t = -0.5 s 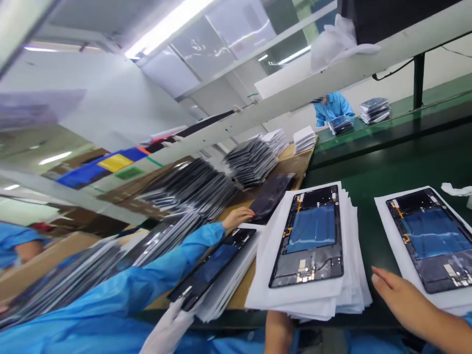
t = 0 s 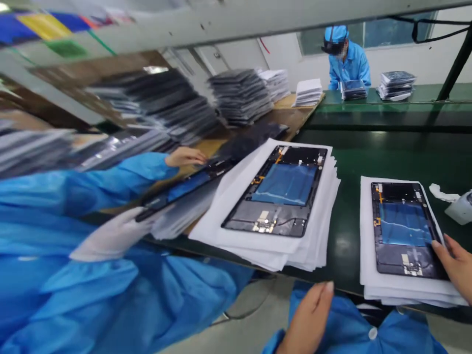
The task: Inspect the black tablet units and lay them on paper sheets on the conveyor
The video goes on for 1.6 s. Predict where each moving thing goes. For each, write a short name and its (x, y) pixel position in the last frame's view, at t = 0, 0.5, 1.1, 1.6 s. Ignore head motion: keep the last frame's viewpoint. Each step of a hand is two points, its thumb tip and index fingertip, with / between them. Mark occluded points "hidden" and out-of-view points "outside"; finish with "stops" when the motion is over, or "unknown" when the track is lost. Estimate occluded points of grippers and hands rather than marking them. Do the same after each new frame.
black tablet unit: (406, 228) (414, 223) (400, 220) (392, 218)
white paper sheet: (403, 234) (417, 227) (398, 225) (389, 223)
left hand: (328, 283)/(331, 286) (372, 234)/(370, 244) (364, 220)/(364, 233) (360, 212)/(365, 222)
right hand: (435, 243)/(442, 238) (443, 244)/(434, 246) (437, 247)/(436, 241) (424, 234)/(425, 228)

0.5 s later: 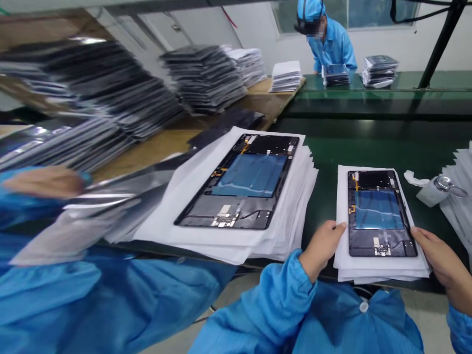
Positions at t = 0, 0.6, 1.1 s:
black tablet unit: (378, 212) (362, 211) (354, 210)
white paper sheet: (376, 217) (355, 216) (347, 215)
left hand: (345, 225)/(345, 234) (336, 212)/(338, 225) (335, 204)/(340, 214)
right hand: (412, 229)/(406, 232) (406, 233)/(408, 228) (393, 222)/(397, 216)

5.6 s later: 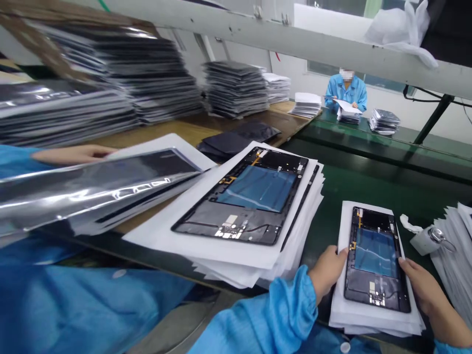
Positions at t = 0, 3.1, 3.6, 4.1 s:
black tablet unit: (376, 257) (366, 273) (351, 236) (270, 195)
white paper sheet: (374, 264) (362, 273) (347, 233) (262, 203)
left hand: (346, 248)/(344, 254) (337, 244)/(340, 254) (298, 205)/(302, 214) (273, 192)/(268, 181)
right hand: (400, 257)/(396, 259) (393, 264)/(375, 265) (393, 265)/(388, 259) (403, 271)/(400, 268)

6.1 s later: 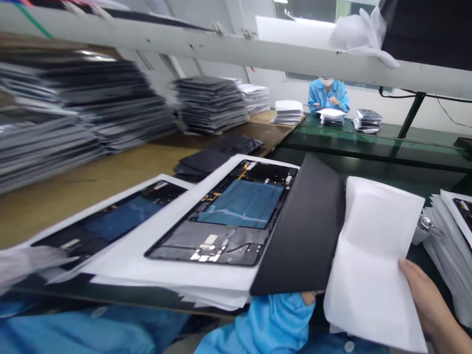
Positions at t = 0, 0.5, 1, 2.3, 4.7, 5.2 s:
black tablet unit: hidden hidden (345, 243) (358, 263) hidden (237, 215)
white paper sheet: (375, 261) (361, 272) (375, 280) (357, 287) hidden (231, 223)
right hand: (398, 261)/(393, 262) (390, 281)/(381, 281) (393, 269)/(386, 265) (379, 261)/(374, 260) (320, 235)/(320, 227) (247, 239)/(271, 221)

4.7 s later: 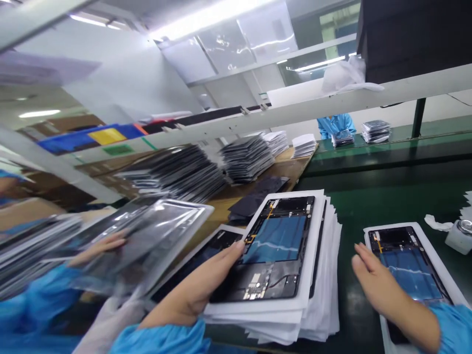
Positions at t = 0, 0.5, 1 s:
right hand: (353, 255)/(352, 246) (291, 269)/(308, 248) (325, 250)/(328, 249)

